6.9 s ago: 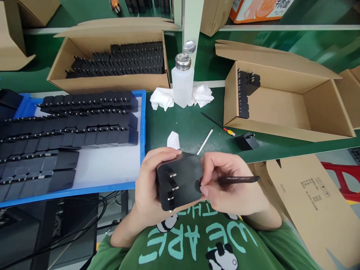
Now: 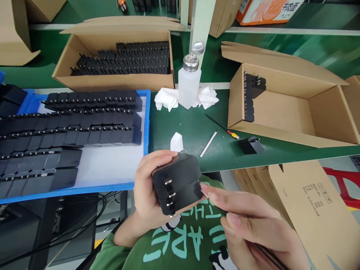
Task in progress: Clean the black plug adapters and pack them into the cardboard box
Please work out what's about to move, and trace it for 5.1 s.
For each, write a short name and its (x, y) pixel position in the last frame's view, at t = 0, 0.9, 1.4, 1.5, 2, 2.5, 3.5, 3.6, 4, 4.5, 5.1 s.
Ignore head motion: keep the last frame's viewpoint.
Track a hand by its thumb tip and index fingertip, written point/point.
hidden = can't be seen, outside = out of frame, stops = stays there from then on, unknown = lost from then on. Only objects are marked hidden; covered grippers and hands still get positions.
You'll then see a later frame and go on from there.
pair of black plug adapters: hidden (177, 184) (175, 182) (176, 182) (175, 185) (175, 185) (178, 183) (175, 178) (196, 168) (210, 165) (212, 173)
black tweezers: (247, 237) (249, 236) (248, 234) (248, 234) (247, 236) (249, 236) (269, 221) (281, 192) (221, 167) (234, 166) (237, 173)
right hand: (224, 217)/(219, 222) (224, 225)/(219, 223) (224, 222)/(216, 218) (225, 221)/(218, 216) (222, 224)/(216, 220) (223, 224)/(217, 222) (223, 206)/(230, 212) (242, 184)/(242, 184) (188, 181)/(200, 172) (208, 166)/(204, 169) (207, 185)/(211, 178)

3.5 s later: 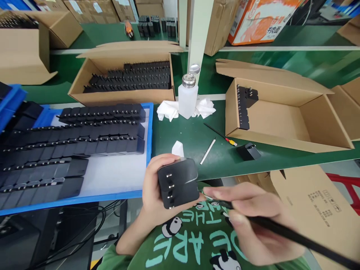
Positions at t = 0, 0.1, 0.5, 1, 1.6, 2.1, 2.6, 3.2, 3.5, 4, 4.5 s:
pair of black plug adapters: (178, 183) (176, 177) (182, 171) (184, 171) (184, 178) (182, 176) (185, 176) (190, 169) (196, 169) (277, 114) (251, 111)
black tweezers: (264, 223) (274, 194) (219, 173) (230, 172) (233, 179) (229, 177) (227, 173) (208, 134) stops
left hand: (195, 197)/(168, 162) (195, 196)/(167, 158) (197, 187)/(177, 155) (205, 184)/(186, 152) (207, 190)/(186, 159) (203, 184)/(184, 158) (204, 185)/(185, 158) (207, 196)/(183, 154) (208, 218)/(191, 152) (195, 170)/(174, 136) (167, 161)/(150, 142)
right hand: (220, 208)/(224, 210) (237, 186)/(235, 186) (188, 184)/(199, 177) (205, 171)/(202, 174) (205, 189)/(209, 182) (204, 186)/(207, 178) (199, 182)/(205, 177) (205, 169)/(201, 142) (197, 181)/(196, 148) (263, 126)/(279, 107) (258, 121)/(262, 111)

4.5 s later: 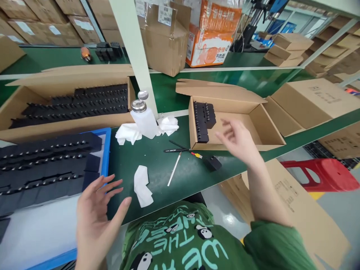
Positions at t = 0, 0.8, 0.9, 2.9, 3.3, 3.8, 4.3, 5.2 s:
single black plug adapter: (212, 163) (189, 189) (187, 187) hidden hidden hidden hidden hidden
bunch of three black plug adapters: hidden hidden hidden (42, 185) (40, 189) (29, 192) (37, 192) (46, 241)
bunch of three black plug adapters: hidden hidden hidden (45, 190) (75, 177) (72, 179) (75, 183) (117, 216)
left hand: (121, 194)/(97, 176) (181, 213)/(173, 177) (178, 211)/(171, 176) (38, 212)/(3, 194) (56, 201)/(44, 181) (44, 198)/(36, 184) (44, 197)/(38, 183) (58, 242)/(36, 226)
right hand: (208, 135)/(212, 125) (180, 189)/(166, 192) (178, 189)/(166, 194) (96, 188)/(89, 163) (57, 200)/(59, 175) (51, 201)/(58, 178) (43, 209)/(54, 184) (89, 207)/(108, 202)

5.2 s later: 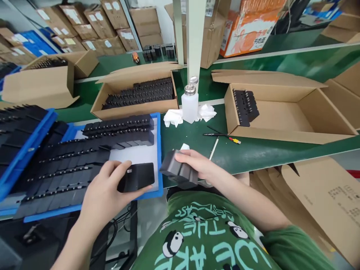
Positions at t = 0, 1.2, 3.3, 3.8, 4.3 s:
small white wipe: (185, 147) (185, 147) (169, 172) (210, 158) (235, 154)
bunch of three black plug adapters: (135, 177) (188, 160) (182, 160) stops
bunch of three black plug adapters: (179, 169) (216, 152) (209, 155) stops
left hand: (139, 181)/(126, 168) (189, 171)/(183, 157) (164, 167)/(168, 160) (173, 172)/(168, 159) (173, 172)/(168, 159)
right hand: (164, 157)/(167, 162) (204, 165)/(209, 147) (168, 185)/(164, 184) (205, 171)/(199, 167) (238, 169)/(233, 156)

